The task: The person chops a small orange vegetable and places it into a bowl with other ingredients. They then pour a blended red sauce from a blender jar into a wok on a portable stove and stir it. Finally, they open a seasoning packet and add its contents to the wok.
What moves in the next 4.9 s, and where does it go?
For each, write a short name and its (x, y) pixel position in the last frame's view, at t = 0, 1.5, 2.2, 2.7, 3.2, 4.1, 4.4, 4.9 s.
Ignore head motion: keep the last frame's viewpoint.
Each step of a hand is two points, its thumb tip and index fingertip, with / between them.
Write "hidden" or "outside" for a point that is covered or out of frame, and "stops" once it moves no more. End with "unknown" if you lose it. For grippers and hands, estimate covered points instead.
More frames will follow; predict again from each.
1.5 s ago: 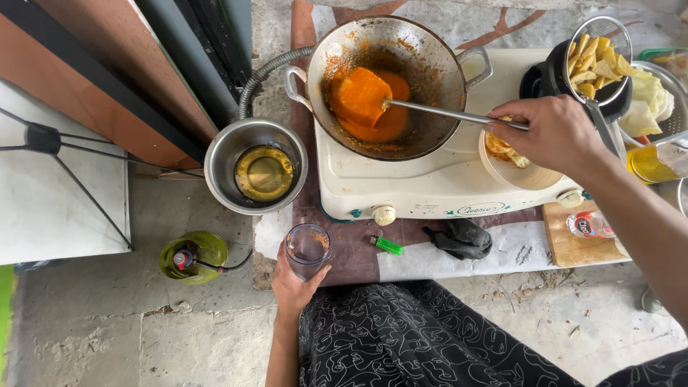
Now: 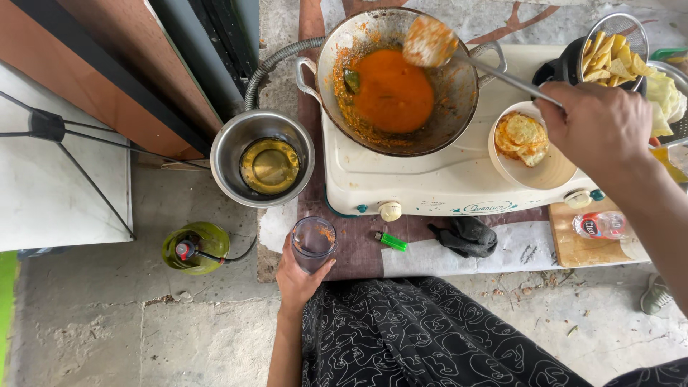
long metal spatula: (489, 71) (421, 111) (506, 59) (498, 82) (416, 91) (492, 145) (553, 149) (548, 84)
right hand: (537, 106)/(543, 100) (472, 145)/(473, 133) (573, 120)/(586, 109) (541, 139)/(543, 124) (442, 154)/(446, 132) (561, 186)/(554, 164) (618, 175)/(609, 157) (601, 111)/(593, 94)

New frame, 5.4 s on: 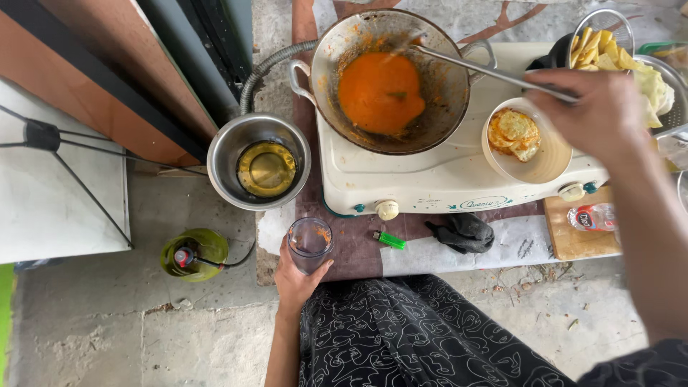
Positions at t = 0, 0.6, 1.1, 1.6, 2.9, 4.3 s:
long metal spatula: (478, 69) (469, 137) (470, 134) (436, 90) (475, 146) (407, 159)
clear blender jar: (310, 243) (310, 242) (310, 243) (312, 243) (310, 238) (361, 267)
left hand: (331, 261)/(288, 232) (332, 262)/(289, 231) (331, 262)/(288, 232) (333, 263)/(290, 232) (330, 259)/(290, 225) (375, 292)/(345, 247)
right hand: (526, 95)/(532, 78) (527, 173)/(527, 154) (523, 174)/(527, 154) (475, 139)/(480, 125) (516, 188)/(523, 171) (446, 247)/(457, 240)

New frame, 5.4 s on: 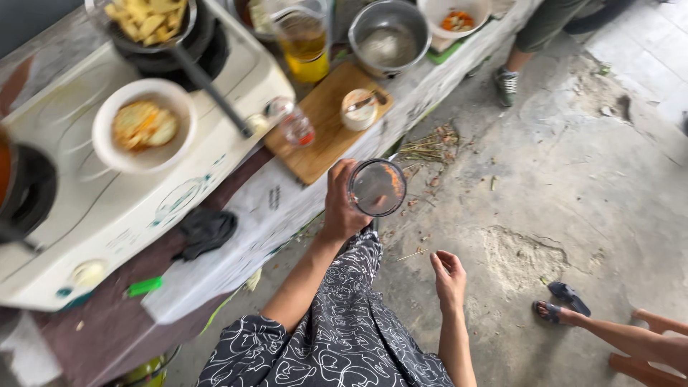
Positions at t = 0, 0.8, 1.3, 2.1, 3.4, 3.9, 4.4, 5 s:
clear blender jar: (375, 189) (385, 133) (361, 137) (356, 127) (341, 119) stops
left hand: (382, 200)/(354, 161) (400, 153)/(364, 128) (381, 138)/(342, 148) (377, 135)/(337, 146) (291, 279)/(283, 281) (306, 222)/(297, 219) (308, 170)/(294, 172) (303, 158)/(291, 162)
right hand: (433, 257)/(436, 253) (436, 160)/(433, 158) (418, 131)/(412, 126) (423, 157)/(416, 153) (341, 238)/(334, 225) (369, 173)/(356, 171) (417, 36)/(405, 33) (455, 26)/(452, 24)

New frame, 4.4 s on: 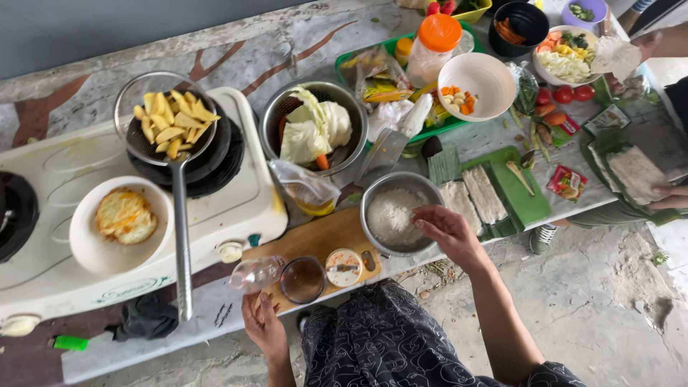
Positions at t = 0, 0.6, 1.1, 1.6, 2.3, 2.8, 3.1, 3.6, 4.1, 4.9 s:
red and yellow seasoning packet: (566, 182) (566, 182) (566, 168) (533, 161) (541, 167) (522, 173) (510, 182) (492, 237) outside outside
green and red Ladaku pepper packet: (563, 129) (563, 129) (563, 129) (563, 129) (560, 118) (563, 127) (566, 123) (558, 91) outside (160, 386)
left hand: (263, 299)/(253, 290) (264, 285)/(255, 279) (367, 249)/(346, 244) (510, 167)/(503, 167) (499, 180)/(494, 184) (476, 191)/(473, 193) (464, 202)/(460, 203) (446, 250)/(441, 246) outside outside
right hand: (420, 226)/(413, 212) (482, 206)/(482, 198) (544, 175)/(568, 178) (524, 175)/(513, 174) (559, 133)/(575, 120) (562, 135)/(577, 136) (572, 129)/(583, 120) (589, 78)/(585, 73) outside (155, 385)/(151, 385)

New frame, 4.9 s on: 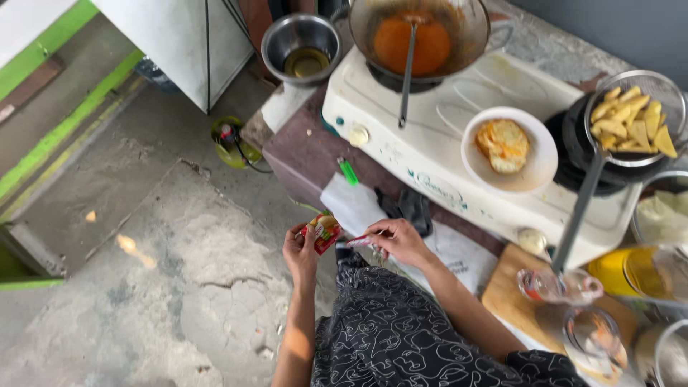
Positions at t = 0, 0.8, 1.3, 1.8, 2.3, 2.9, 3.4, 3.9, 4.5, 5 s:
red and yellow seasoning packet: (319, 232) (318, 83) stops
green and red Ladaku pepper packet: (363, 241) (340, 153) (337, 150) (334, 177) (344, 150) (329, 162) (333, 157) (338, 152) (332, 167) (338, 154)
left hand: (310, 229)/(308, 225) (340, 149)/(344, 146) (342, 141)/(346, 140) (340, 162)/(343, 153) (341, 133)/(344, 128) (330, 159)/(333, 157) (329, 174)/(339, 162) (339, 140)/(344, 136) (338, 162)/(339, 152) (343, 145)/(344, 137)
right hand: (372, 240)/(367, 236) (361, 144)/(359, 141) (349, 143)/(351, 138) (348, 161)/(350, 170) (369, 144)/(362, 142) (333, 156)/(343, 147) (344, 168)/(343, 176) (357, 140)/(353, 140) (345, 155)/(344, 164) (361, 149)/(354, 155)

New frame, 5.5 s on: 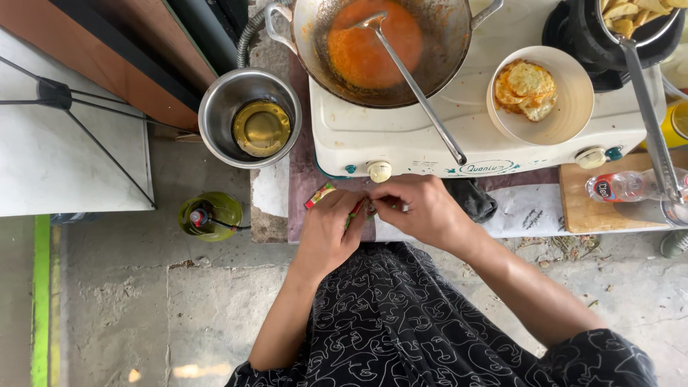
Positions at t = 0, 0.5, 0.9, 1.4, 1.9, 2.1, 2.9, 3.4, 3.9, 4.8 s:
green and red Ladaku pepper packet: (357, 215) (359, 224) (359, 229) (362, 204) (354, 233) (352, 234) (355, 213) (350, 230) (342, 222) (355, 252)
left hand: (364, 210)/(365, 198) (363, 233)/(357, 225) (364, 220)/(357, 215) (356, 209)/(357, 193) (358, 220)/(357, 218) (356, 219)/(358, 217) (342, 198)/(343, 196) (343, 202)/(346, 204) (343, 213)/(348, 197) (350, 235)/(353, 223)
right hand: (378, 206)/(373, 196) (367, 223)/(373, 218) (361, 204)/(365, 217) (369, 197)/(369, 202) (369, 219)/(369, 212) (366, 222)/(372, 214) (363, 185)/(352, 179) (364, 205)/(354, 196) (364, 203)/(357, 200) (366, 223)/(370, 220)

